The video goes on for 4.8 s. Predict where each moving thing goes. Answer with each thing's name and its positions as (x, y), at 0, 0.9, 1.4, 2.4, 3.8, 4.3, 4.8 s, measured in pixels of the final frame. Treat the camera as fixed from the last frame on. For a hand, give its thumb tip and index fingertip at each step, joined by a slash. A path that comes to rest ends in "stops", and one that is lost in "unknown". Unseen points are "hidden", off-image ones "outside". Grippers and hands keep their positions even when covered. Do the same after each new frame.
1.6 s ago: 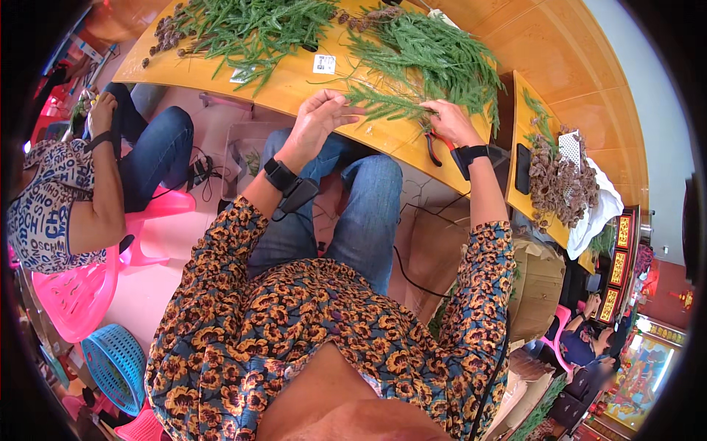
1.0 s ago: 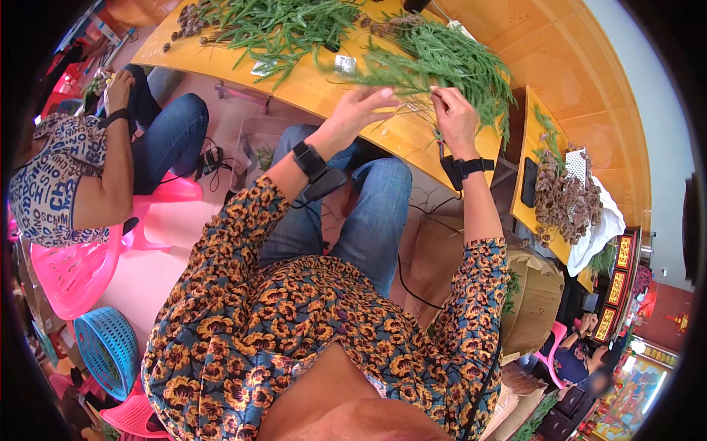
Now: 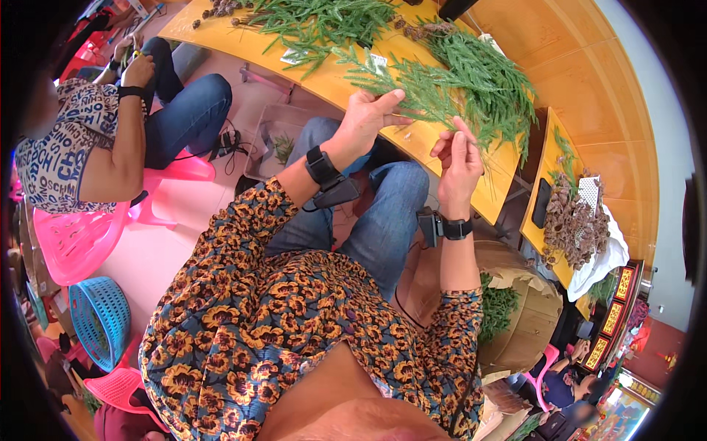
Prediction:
green artificial fir sprig: (407, 94) (436, 84) (436, 99) (429, 121) (433, 128) (431, 137) (429, 142)
left hand: (399, 98)/(406, 101) (424, 91)/(421, 89) (422, 110)/(419, 97) (418, 127)/(422, 108) (436, 110)/(436, 106) (434, 118)/(434, 117) (433, 121)/(432, 122)
right hand: (455, 145)/(447, 134) (501, 101)/(515, 88) (446, 103)/(448, 94) (442, 119)/(442, 111) (447, 122)/(442, 120) (444, 127)/(440, 125) (455, 127)/(445, 126)

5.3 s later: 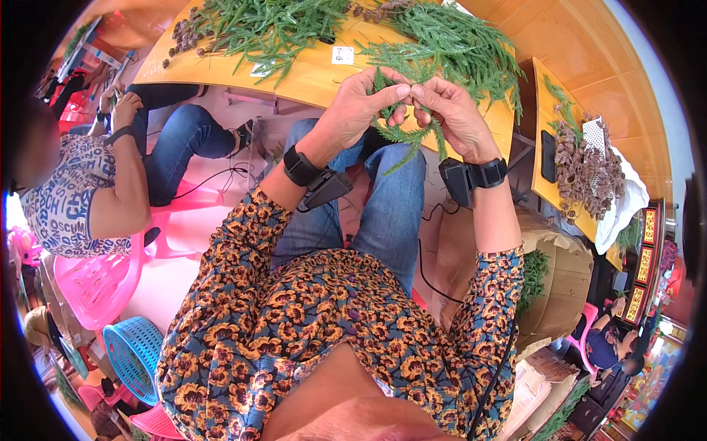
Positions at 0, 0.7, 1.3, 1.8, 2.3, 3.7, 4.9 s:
green artificial fir sprig: (407, 117) (409, 121) (415, 124) (411, 123) (411, 128) (399, 136) (418, 119)
left hand: (407, 95)/(407, 97) (413, 108)/(411, 109) (423, 106)/(423, 112) (423, 107)/(422, 108) (423, 111)/(418, 120) (423, 122)/(418, 125) (425, 105)/(425, 106)
right hand: (421, 98)/(413, 103) (424, 113)/(421, 109) (430, 118)/(430, 108) (432, 120)/(430, 110) (430, 129)/(429, 119) (423, 135)/(429, 142) (446, 104)/(437, 108)

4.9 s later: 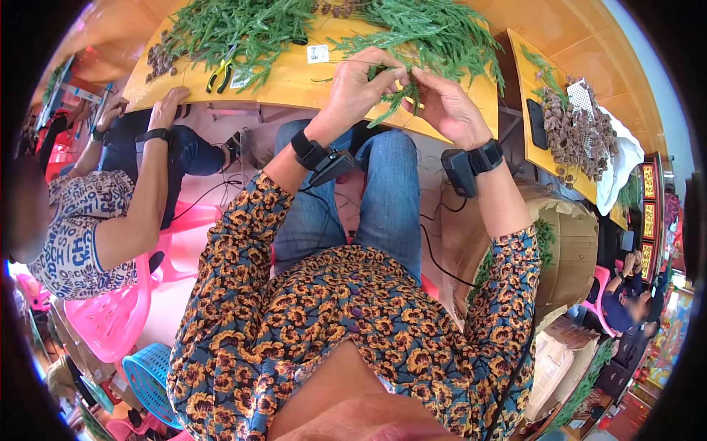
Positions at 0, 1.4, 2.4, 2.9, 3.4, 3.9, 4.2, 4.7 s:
green artificial fir sprig: (398, 95) (405, 103) (373, 126) (375, 127) (374, 120) (374, 129) (377, 149) (378, 155)
left hand: (402, 80)/(402, 82) (403, 79)/(406, 83) (400, 129)/(396, 128) (394, 115)/(393, 115) (396, 107)/(393, 107) (391, 114)/(392, 116) (390, 135)/(393, 138) (396, 140)/(397, 139)
right hand: (424, 77)/(415, 82) (442, 87)/(424, 94) (395, 132)/(400, 126) (402, 135)/(406, 131) (409, 116)/(410, 108) (405, 142)/(402, 138) (409, 154)/(392, 155) (413, 155)/(377, 156)

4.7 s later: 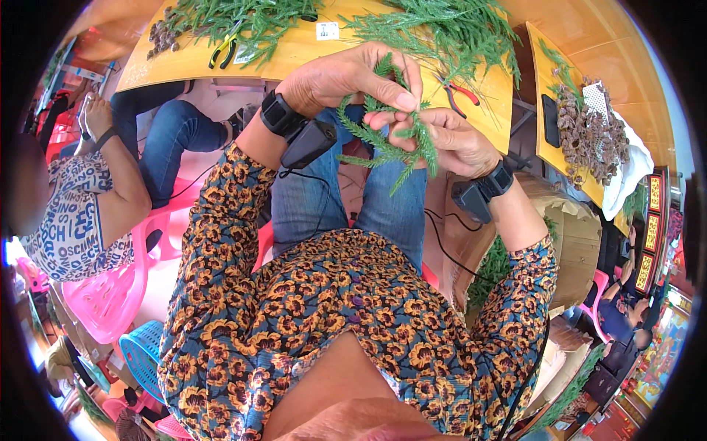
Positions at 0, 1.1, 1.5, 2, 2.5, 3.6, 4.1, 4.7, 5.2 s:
green artificial fir sprig: (391, 130) (396, 105) (397, 117) (398, 122) (392, 122) (408, 107) (412, 104) (414, 100) (406, 109)
left hand: (414, 113)/(414, 114) (419, 88)/(417, 89) (417, 107)/(412, 109) (422, 116)/(417, 118) (411, 113)/(413, 114) (421, 87)/(422, 82) (422, 81)/(423, 83) (427, 77)/(424, 74) (410, 85)/(406, 85)
right hand: (432, 132)/(390, 132) (432, 107)/(442, 106) (427, 122)/(429, 122) (432, 134)/(432, 134) (424, 133)/(421, 136) (436, 109)/(431, 100) (443, 96)/(446, 92) (441, 96)/(446, 91) (427, 102)/(431, 97)

